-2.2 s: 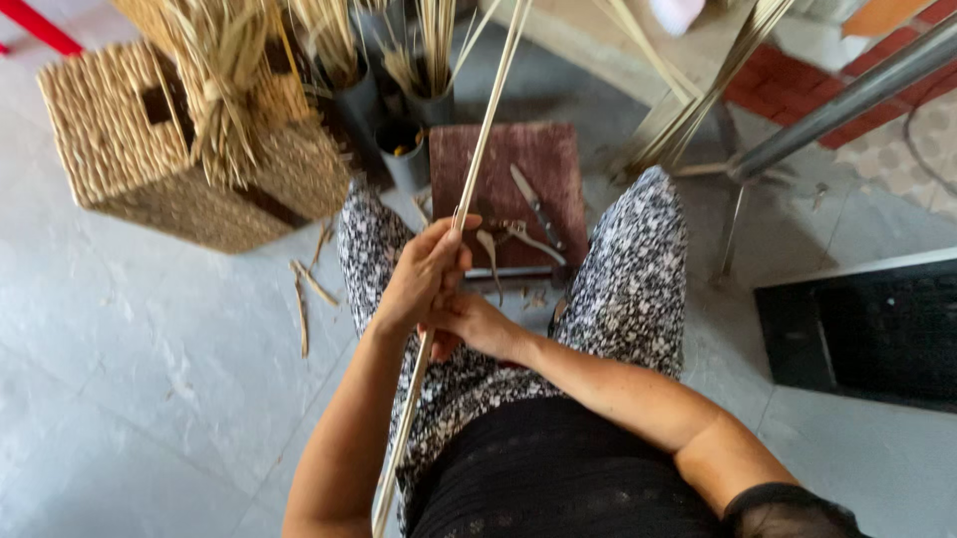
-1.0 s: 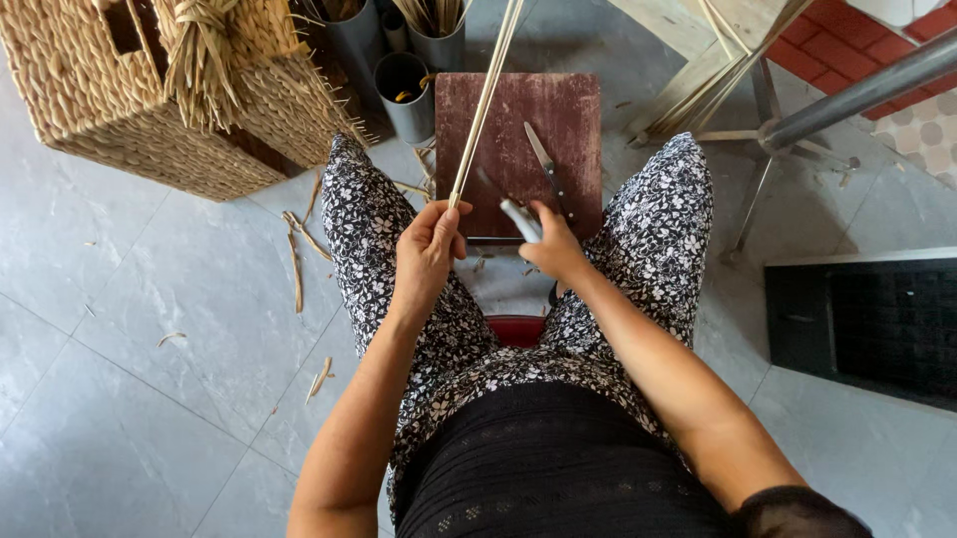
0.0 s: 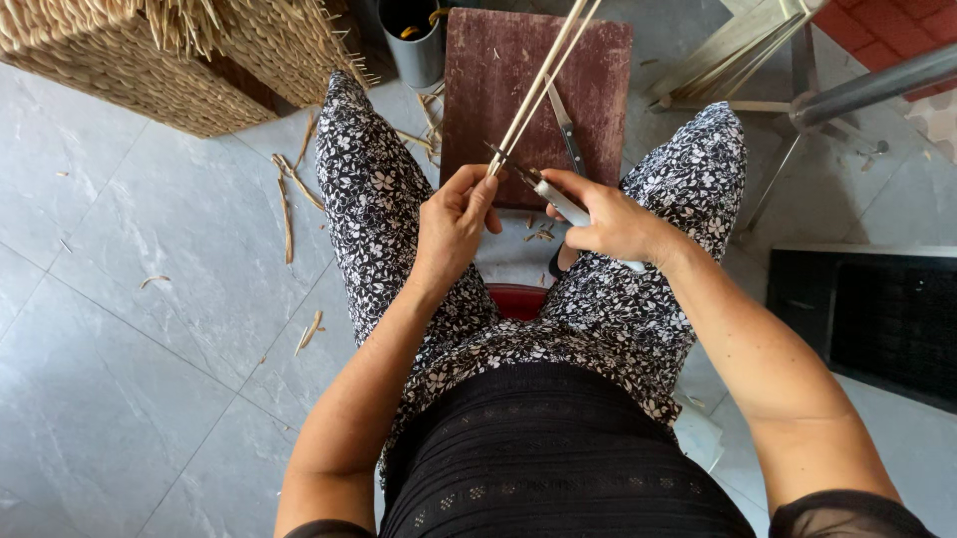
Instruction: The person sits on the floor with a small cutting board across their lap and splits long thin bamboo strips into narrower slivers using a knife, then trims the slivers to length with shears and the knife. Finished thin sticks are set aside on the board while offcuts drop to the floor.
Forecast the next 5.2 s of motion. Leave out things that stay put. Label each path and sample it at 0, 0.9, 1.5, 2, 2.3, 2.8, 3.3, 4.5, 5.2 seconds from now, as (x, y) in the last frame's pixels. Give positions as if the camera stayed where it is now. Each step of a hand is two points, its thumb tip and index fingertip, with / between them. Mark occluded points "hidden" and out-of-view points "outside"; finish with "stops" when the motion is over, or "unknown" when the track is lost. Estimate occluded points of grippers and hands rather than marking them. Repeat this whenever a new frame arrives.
grey-handled pruning shears: (544, 190) (553, 182) (590, 121) (598, 114) (597, 107) (591, 119) (591, 111) (582, 113) (577, 113)
bundle of long bamboo sticks: (498, 161) (530, 153) (566, 96) (569, 95) (567, 90) (558, 97) stops
left hand: (493, 179)/(505, 176) (517, 169)/(524, 189) (555, 112)/(558, 135) (563, 108)/(558, 117) (562, 103)/(555, 114) (555, 107)/(554, 113) (553, 100)/(552, 104) (555, 105)/(554, 116) (558, 100)/(555, 119)
right hand: (572, 237)/(546, 172) (552, 217)/(537, 168) (583, 164)/(574, 126) (591, 161)/(580, 121) (586, 152)/(579, 113) (580, 160)/(571, 122) (581, 152)/(568, 122) (579, 145)/(577, 110) (576, 144)/(574, 106)

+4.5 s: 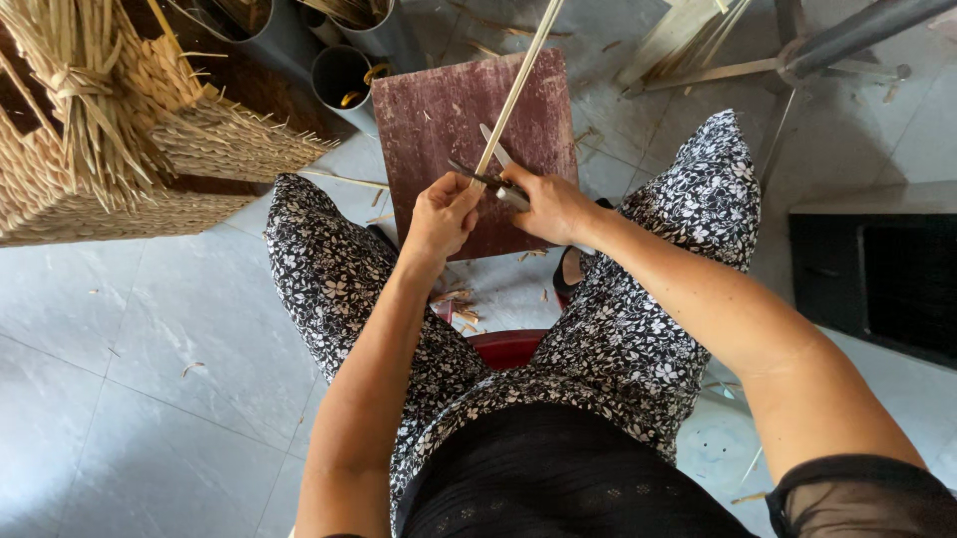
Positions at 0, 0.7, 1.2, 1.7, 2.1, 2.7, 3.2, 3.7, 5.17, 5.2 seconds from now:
grey-handled pruning shears: (504, 193) (501, 192) (498, 191) (464, 217) (478, 213) stops
bundle of long bamboo sticks: (480, 173) (478, 174) (414, 222) (413, 247) (383, 282) (572, 149) (609, 140) (628, 130) outside outside
pair of thin bamboo sticks: hidden hidden (503, 33) (503, 33) (503, 33) outside outside outside outside outside
single thin bamboo stick: hidden hidden (606, 44) (606, 44) (606, 44) (606, 44) (606, 44) outside hidden hidden
left hand: (477, 186)/(480, 196) (479, 181)/(481, 199) (431, 168)/(445, 179) (435, 202)/(455, 205) (391, 125)/(418, 126) outside outside (586, 47)/(577, 55) (268, 127)/(293, 116) (271, 126)/(297, 114)
right hand: (514, 216)/(506, 178) (511, 215)/(501, 177) (503, 220)/(499, 175) (464, 248)/(466, 180) (427, 349)/(409, 330) (598, 132)/(581, 152) (676, 78)/(650, 100) (672, 97)/(650, 117) outside outside

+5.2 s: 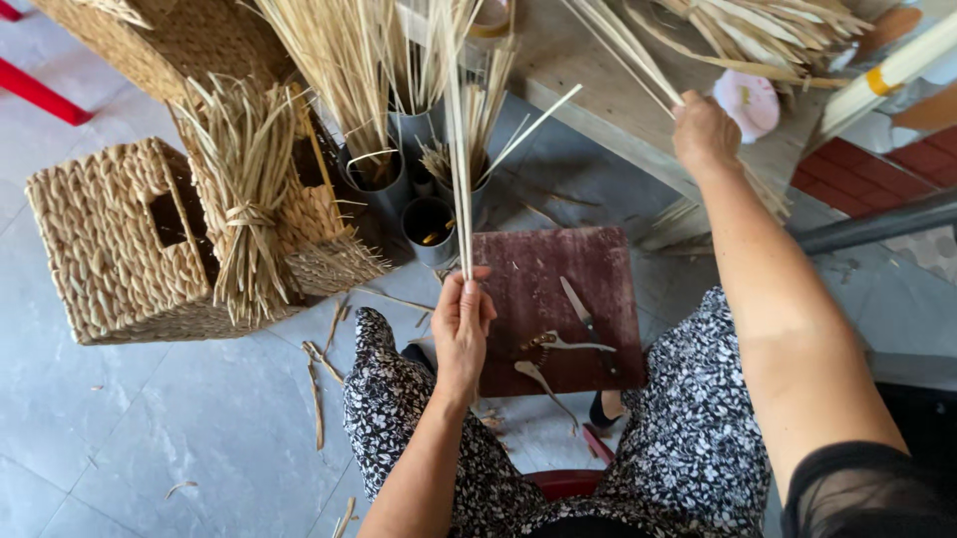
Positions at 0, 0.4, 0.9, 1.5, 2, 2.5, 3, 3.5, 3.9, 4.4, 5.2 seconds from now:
grey-handled pruning shears: (547, 353) (547, 353) (547, 353) (543, 348) (552, 312) (556, 298) (561, 307) (564, 303) (581, 304) (590, 306) (490, 269)
bundle of long bamboo sticks: (673, 108) (680, 118) (722, 158) stops
pair of thin bamboo sticks: (459, 187) (466, 175) (506, 195) (551, 287) (499, 302) (575, 262) (605, 268) (600, 259) (608, 279) (615, 279) (424, 277)
left hand: (472, 282)/(488, 274) (473, 268)/(488, 262) (505, 273)/(512, 259) (552, 334)/(557, 323) (533, 349)/(535, 346) (583, 379)/(584, 336) (605, 385)/(606, 346) (603, 373)/(604, 353) (609, 374)/(625, 356) (615, 375)/(633, 361) (478, 349)/(496, 334)
right hand: (674, 104)/(683, 99) (669, 120)/(683, 100) (605, 250)/(607, 240) (581, 371)/(585, 349) (610, 356)/(617, 345) (602, 356)/(609, 351) (605, 361)/(607, 356) (611, 353)/(613, 348) (633, 323)/(619, 306) (642, 315)/(624, 317) (512, 302)/(499, 310)

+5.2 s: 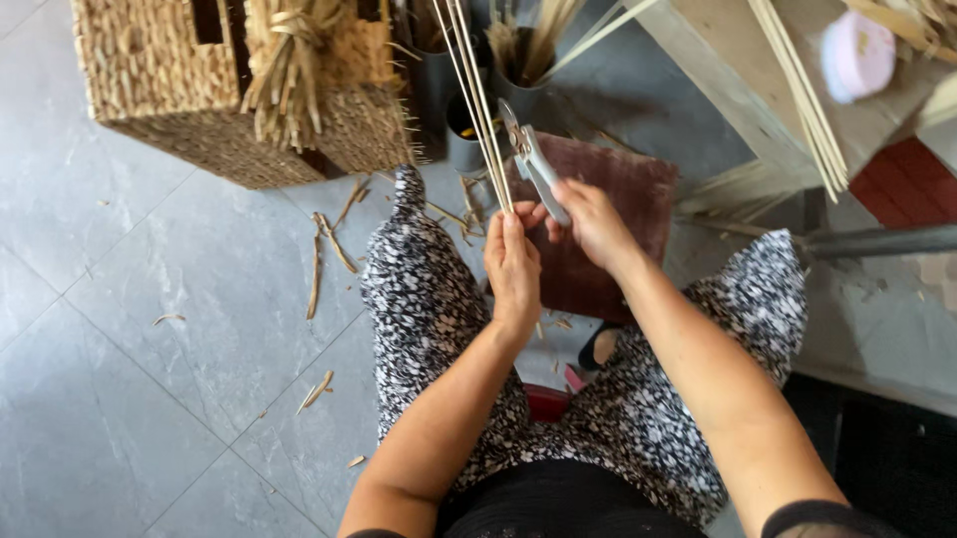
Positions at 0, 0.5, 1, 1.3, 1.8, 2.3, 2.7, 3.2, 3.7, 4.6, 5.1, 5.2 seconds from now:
grey-handled pruning shears: (532, 161) (453, 112) hidden hidden hidden hidden hidden hidden hidden hidden hidden hidden
black-handled knife: (611, 254) (611, 254) (611, 254) (611, 254) (611, 254) (611, 254) (594, 288) (617, 279) (625, 295) (675, 273) (642, 337) (655, 335)
pair of thin bamboo sticks: (478, 112) (426, 44) (447, 78) (532, 128) (569, 199) (563, 227) (655, 250) (731, 235) (822, 278) (794, 242) (772, 421) (772, 421)
single thin bamboo stick: hidden hidden hidden hidden hidden hidden (605, 165) (633, 155) (701, 187) (525, 292) (360, 274) (358, 292)
left hand: (510, 215)/(532, 207) (494, 196)/(506, 188) (514, 208)/(524, 191) (547, 238)/(557, 225) (543, 281)/(555, 271) (537, 287)/(546, 272) (563, 296)/(570, 277) (593, 297)/(603, 281) (611, 313)/(617, 311) (545, 289)/(548, 265) (551, 357)/(561, 335) (555, 373)/(566, 350)
right hand: (556, 181)/(538, 191) (468, 72)/(443, 101) (550, 229)/(540, 223) (513, 347)/(518, 304) (541, 328)/(531, 299) (521, 364)/(513, 340) (597, 316)/(625, 298) (646, 289)/(646, 281) (642, 296)/(634, 294) (724, 218)/(713, 216) (630, 390)/(621, 378) (644, 391)/(634, 383)

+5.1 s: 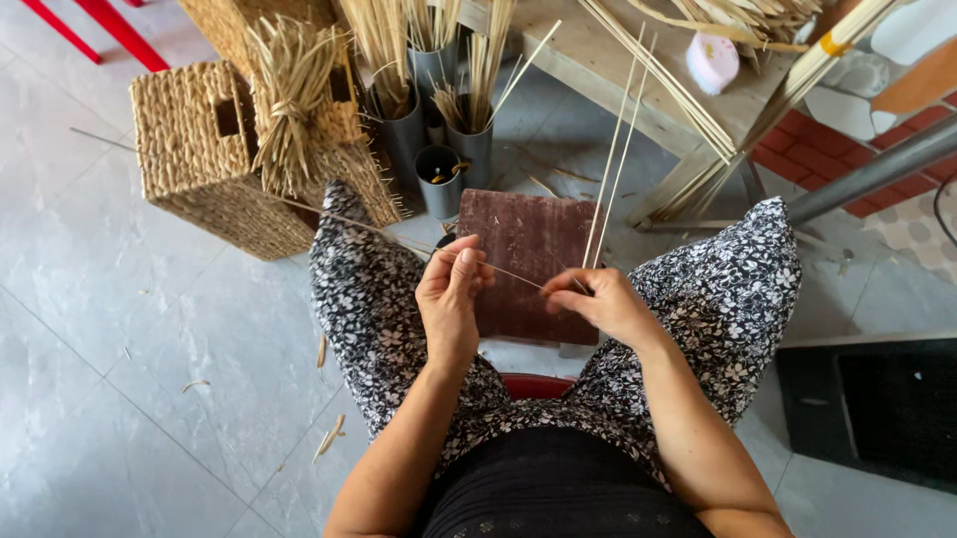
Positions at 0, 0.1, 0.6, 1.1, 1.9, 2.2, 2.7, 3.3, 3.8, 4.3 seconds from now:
black-handled knife: (583, 287) (590, 287) (570, 310) (526, 318) (504, 351) (498, 353) (495, 350) (492, 353) stops
single thin bamboo stick: (321, 212) (321, 226) (289, 335) (437, 371) (438, 380) stops
left hand: (466, 254)/(474, 242) (469, 262)/(478, 249) (513, 343)/(521, 307) (503, 328)/(515, 312) (511, 333)/(514, 305) (510, 336)/(511, 307) (508, 333)/(507, 306) (509, 328)/(506, 306) stops
right hand: (552, 297)/(546, 293) (564, 296)/(558, 295) (552, 316)/(551, 320) (580, 309)/(540, 272) (558, 343)/(529, 298) (555, 347)/(528, 301) (555, 350)/(528, 304) (550, 354)/(527, 307) (548, 353)/(525, 308) (545, 354)/(521, 313)

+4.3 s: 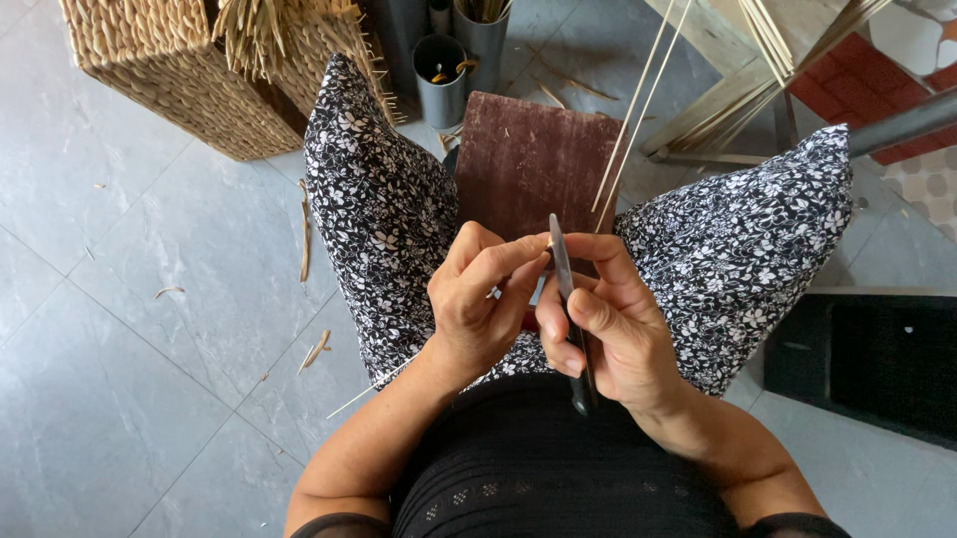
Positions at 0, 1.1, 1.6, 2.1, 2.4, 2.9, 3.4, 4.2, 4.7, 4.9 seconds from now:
black-handled knife: (568, 306) (593, 292) (580, 292) (599, 284) (586, 281) (567, 304) (529, 322) (555, 281) (517, 308) (517, 315)
single thin bamboo stick: (449, 321) (556, 241) (553, 240) (562, 238) (559, 228) (572, 205) (524, 209) (554, 186) (547, 135) (532, 126)
left hand: (543, 256)/(545, 235) (537, 259)/(545, 235) (544, 253)/(547, 230) (540, 258)/(550, 239) (538, 246)/(543, 232) (558, 230)/(557, 207) (623, 116)/(600, 111) (561, 172)/(557, 167) (581, 75)/(573, 71) (561, 22)/(549, 38)
right hand: (588, 296)/(560, 245) (613, 269)/(583, 218) (596, 267)/(571, 223) (614, 258)/(583, 215) (598, 255)/(571, 222) (569, 261)/(544, 227) (512, 280)/(479, 248) (544, 249)/(525, 223) (500, 277)/(480, 261) (491, 291)/(474, 275)

